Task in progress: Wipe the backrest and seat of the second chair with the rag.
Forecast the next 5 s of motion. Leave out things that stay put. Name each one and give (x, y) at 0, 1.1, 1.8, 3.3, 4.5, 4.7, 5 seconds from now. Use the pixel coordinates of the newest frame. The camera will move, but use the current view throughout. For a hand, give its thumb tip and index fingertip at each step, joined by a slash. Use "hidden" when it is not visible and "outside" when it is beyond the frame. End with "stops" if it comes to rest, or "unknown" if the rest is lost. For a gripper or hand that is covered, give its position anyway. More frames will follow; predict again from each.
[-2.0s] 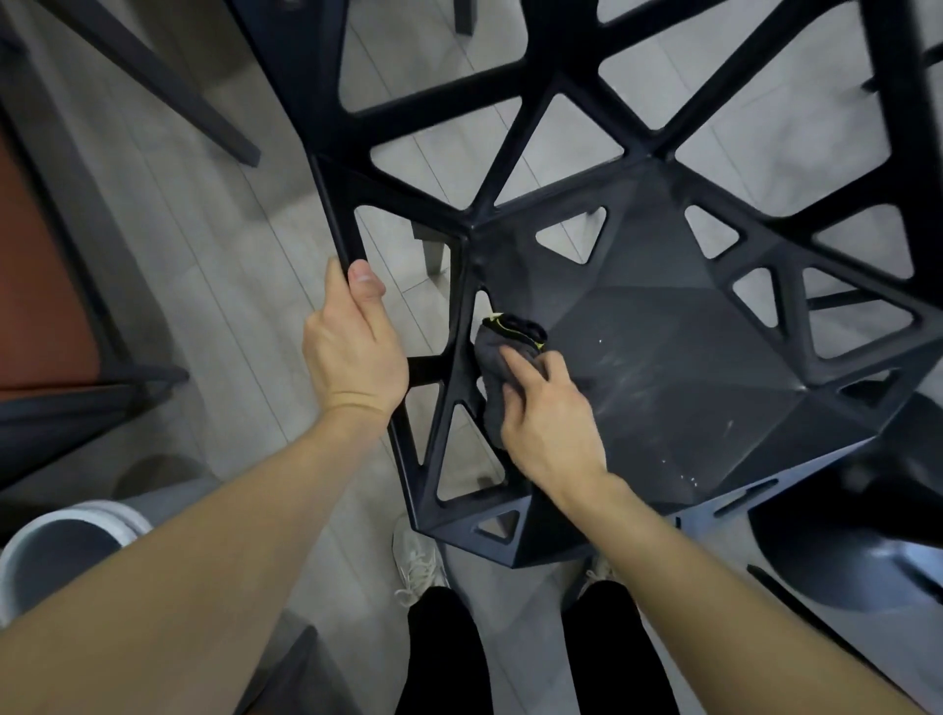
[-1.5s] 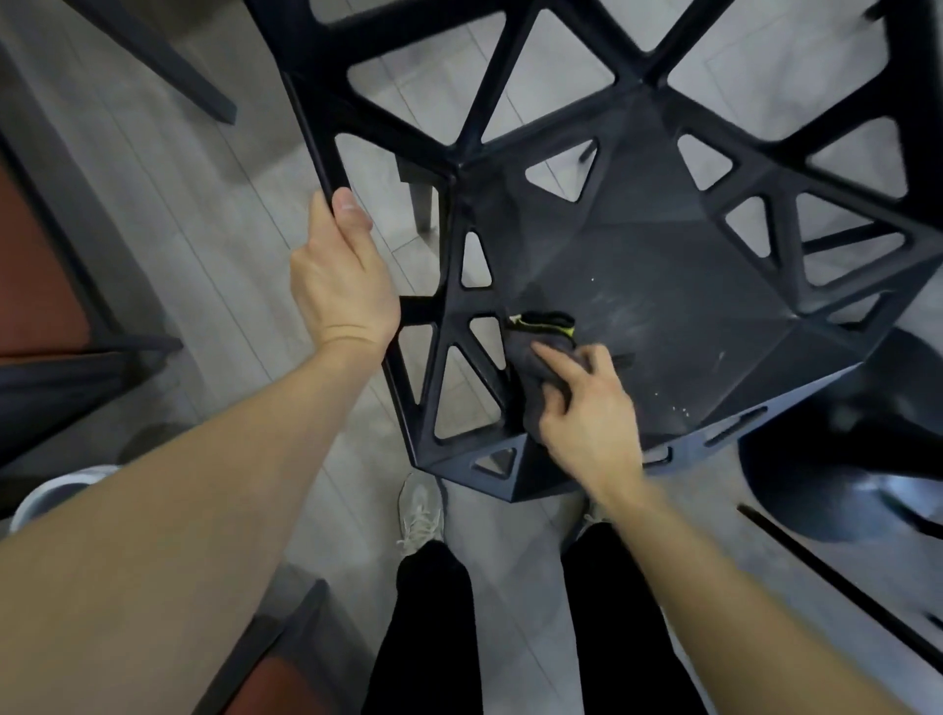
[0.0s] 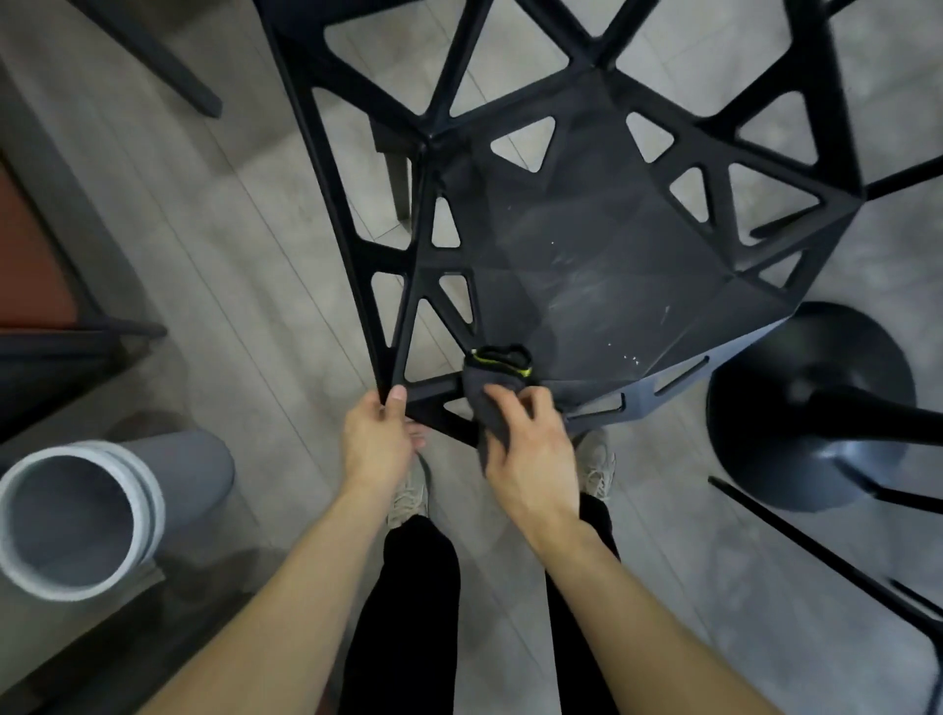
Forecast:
dark gray rag with yellow underside: (494, 386) (742, 154) outside outside (750, 226) (780, 229) (795, 219)
black geometric lattice chair: (567, 170) (605, 95) stops
left hand: (396, 389)/(406, 396) (723, 185)/(672, 150) outside outside (643, 23)/outside (716, 32)/outside (734, 167)/(784, 102)
right hand: (495, 435)/(492, 386) (809, 139)/(839, 112) outside outside (777, 243)/(799, 233) (801, 222)/(823, 226) (818, 215)/(826, 232)

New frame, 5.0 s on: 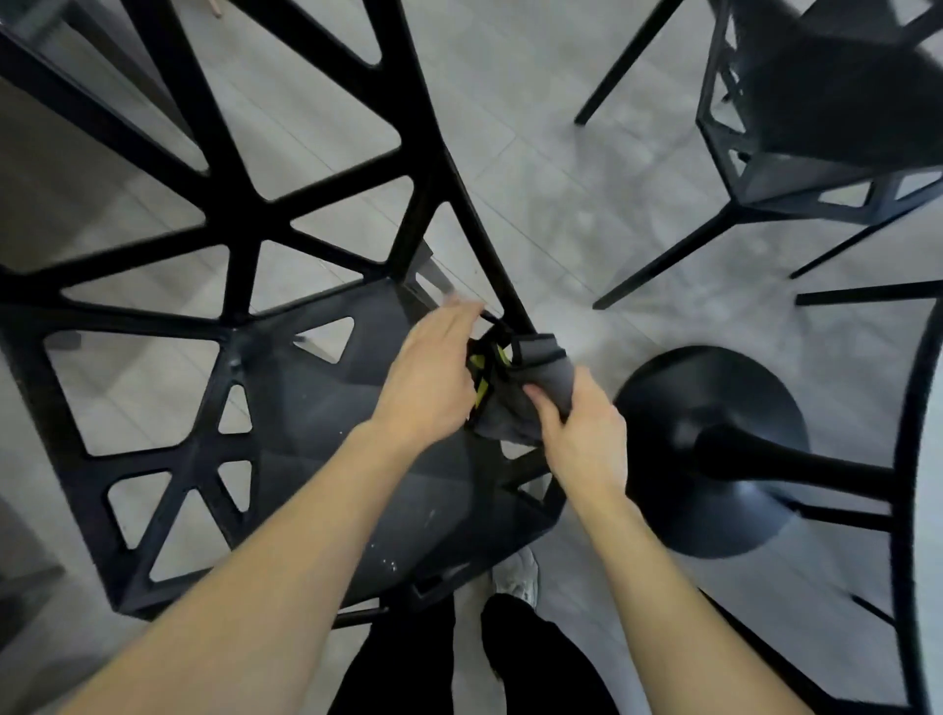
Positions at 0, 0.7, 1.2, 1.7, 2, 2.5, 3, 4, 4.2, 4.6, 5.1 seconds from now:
dark gray rag with yellow underside: (522, 386) (526, 423) (416, 154) (407, 220) (389, 216) (415, 319) (411, 325) (396, 337) (465, 341) (514, 364) (504, 359)
left hand: (447, 364)/(471, 298) (454, 346)/(490, 312) (305, 242)/(303, 177) (310, 230)/(290, 161) (309, 234)/(286, 161) (311, 234)/(290, 159) (333, 239)/(281, 158) (325, 241)/(273, 156) (320, 238)/(268, 151) (400, 328)/(391, 309) (422, 348)/(397, 293)
right hand: (535, 382)/(554, 388) (549, 389)/(572, 396) (476, 210)/(462, 157) (422, 266)/(426, 224) (422, 209)/(418, 200) (451, 340)/(405, 317) (413, 344)/(400, 304) (421, 339)/(424, 321) (466, 388)/(468, 340) (515, 412)/(510, 366) (483, 415)/(481, 365)

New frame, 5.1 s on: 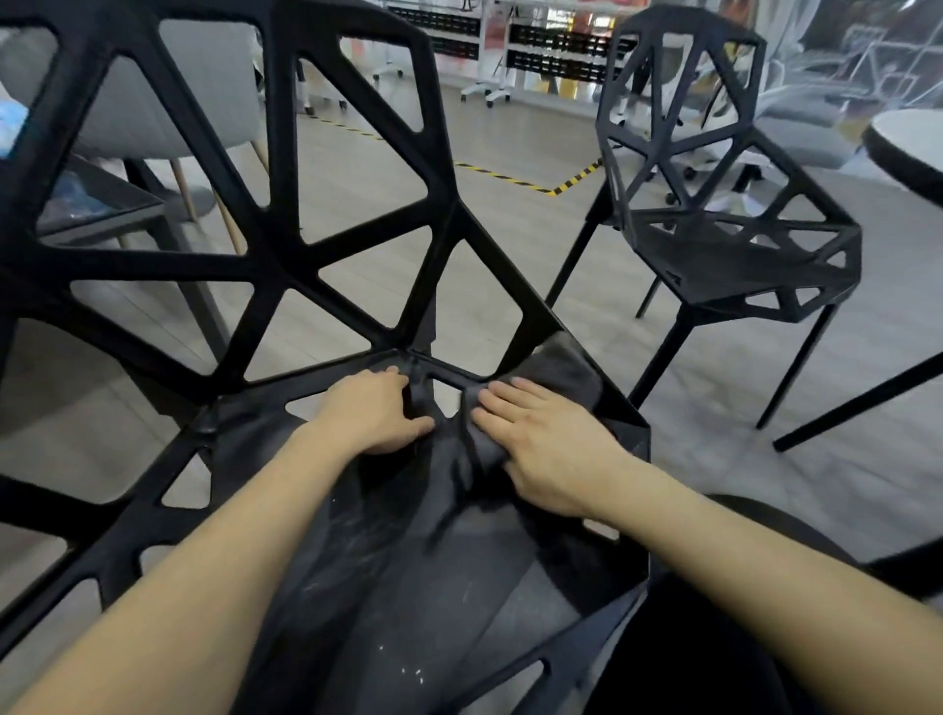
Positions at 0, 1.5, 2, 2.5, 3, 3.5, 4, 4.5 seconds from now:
dark gray rag with yellow underside: (530, 398) (327, 386) (324, 388) (348, 361) (288, 366) (284, 417) (297, 379) (273, 395)
left hand: (435, 415)/(406, 371) (63, 395)/(16, 296) (19, 411)/outside (76, 358)/(30, 258) (72, 369)/(26, 300) (76, 365)/(34, 296) (74, 364)/(29, 294) (77, 370)/(26, 296)
right hand: (518, 462)/(502, 427) (317, 396)/(336, 363) (323, 399)/(328, 374) (349, 372)/(332, 346) (314, 380)/(285, 358) (280, 400)/(279, 357) (309, 372)/(305, 325) (290, 400)/(262, 341)

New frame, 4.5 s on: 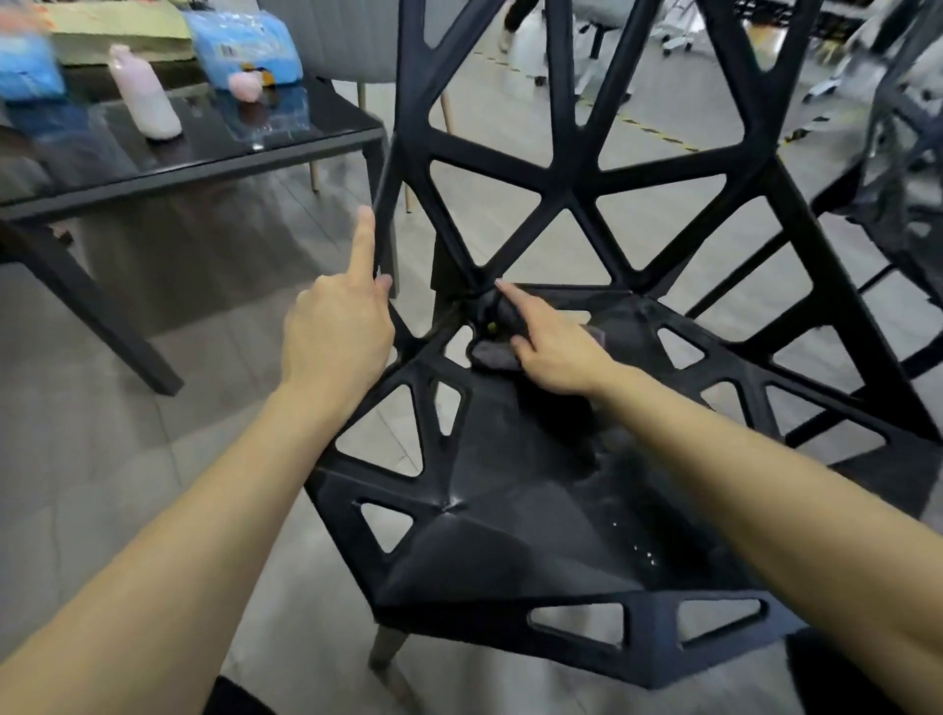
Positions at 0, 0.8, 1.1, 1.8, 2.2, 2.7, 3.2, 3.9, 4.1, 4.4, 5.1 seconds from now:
dark gray rag with yellow underside: (498, 332) (500, 464) (593, 364) (544, 444) (513, 500) (491, 519) (472, 554) (606, 624) (742, 579) (654, 599) (640, 482)
left hand: (377, 275)/(357, 201) (435, 381)/(416, 362) (451, 423)/(418, 425) (456, 424)/(438, 410) (437, 431)/(442, 404) (436, 423)/(445, 408) (433, 415)/(440, 408) (454, 465)/(443, 422) (488, 469)/(477, 443) (531, 465)/(527, 439) (496, 436)/(498, 420)
right hand: (513, 340)/(498, 279) (512, 456)/(483, 404) (605, 377)/(600, 327) (558, 435)/(517, 408) (478, 527)/(443, 471) (444, 548)/(448, 472) (434, 568)/(439, 503) (618, 608)/(642, 533) (725, 567)/(789, 507) (663, 577)/(676, 503) (634, 470)/(636, 399)

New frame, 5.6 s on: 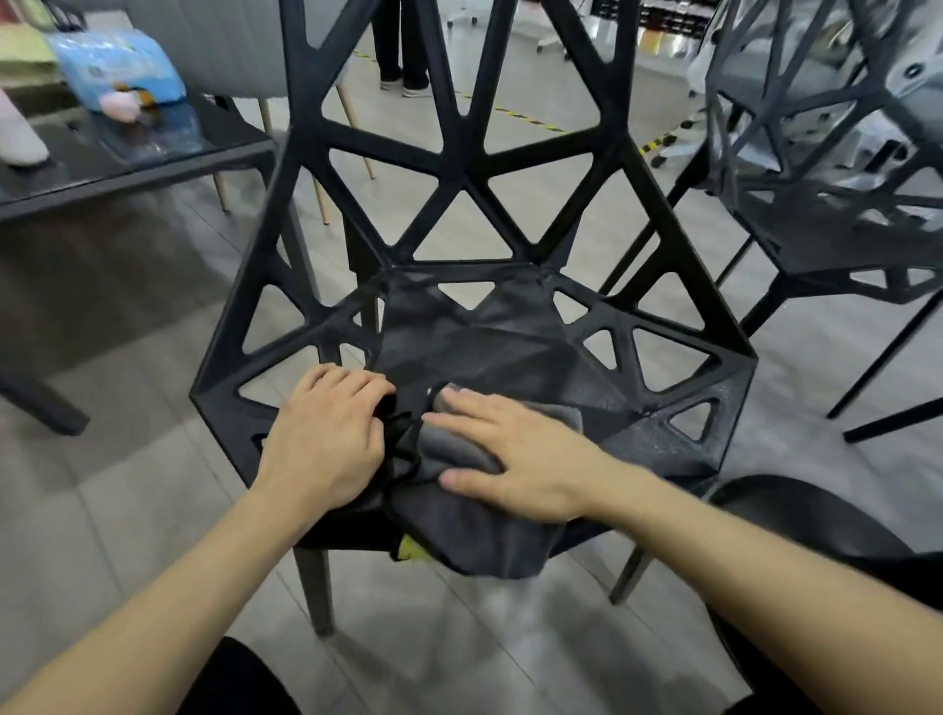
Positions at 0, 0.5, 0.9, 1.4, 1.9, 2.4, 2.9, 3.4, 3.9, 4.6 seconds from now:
dark gray rag with yellow underside: (474, 486) (443, 475) (470, 322) (489, 317) (389, 464) (332, 322) (402, 318) (331, 295) (447, 324) (519, 374)
left hand: (368, 421)/(381, 403) (362, 420)/(356, 419) (342, 403)/(321, 388) (319, 395)/(327, 374) (273, 378)/(291, 356) (229, 350)/(224, 320) (223, 364)/(221, 323) (224, 374)/(224, 323) (227, 366)/(224, 320) (327, 385)/(311, 411)
right hand: (436, 472)/(423, 403) (399, 468)/(418, 390) (458, 309)/(492, 284) (486, 296)/(510, 268) (360, 479)/(387, 388) (323, 323)/(366, 290) (423, 313)/(420, 292) (374, 305)/(329, 264) (460, 352)/(446, 316) (507, 365)/(532, 354)

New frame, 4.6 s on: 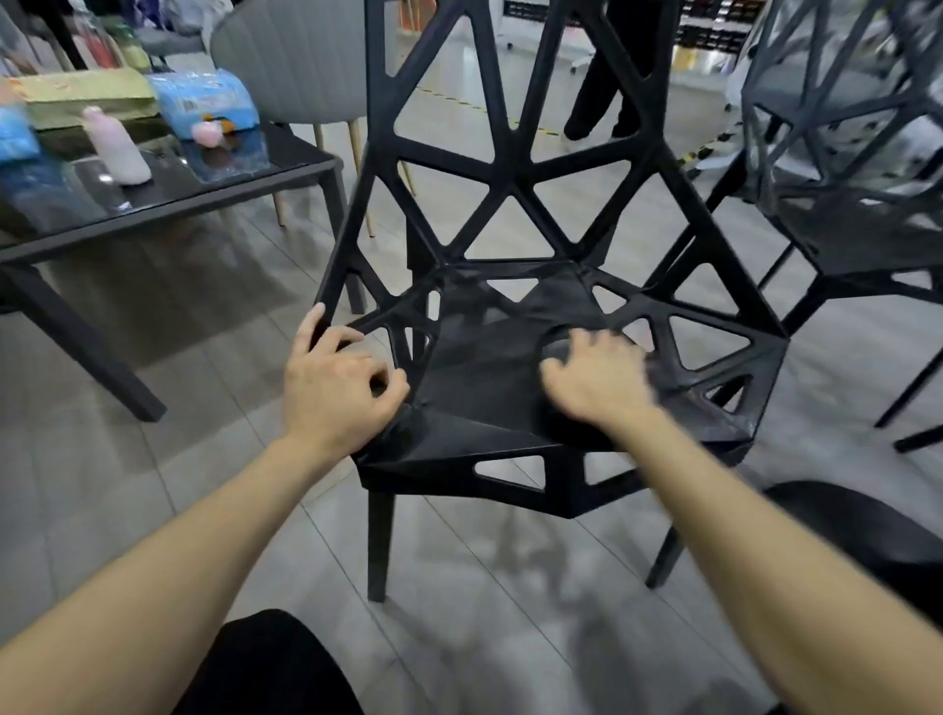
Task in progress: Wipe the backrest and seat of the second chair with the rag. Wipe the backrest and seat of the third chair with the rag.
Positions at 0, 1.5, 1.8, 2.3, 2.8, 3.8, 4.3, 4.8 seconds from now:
dark gray rag with yellow underside: (563, 361) (721, 469) (812, 489) (648, 365) outside hidden hidden hidden
black geometric lattice chair: (513, 271) (512, 363) (531, 409) (535, 374) (505, 410) (632, 388) stops
left hand: (393, 366)/(377, 389) (536, 548)/(500, 583) (655, 513)/(618, 547) (55, 154)/(241, 194) outside/(74, 312) unknown
right hand: (553, 351)/(574, 345) (748, 492)/(743, 449) (865, 507)/(838, 437) (692, 391)/(734, 334) unknown

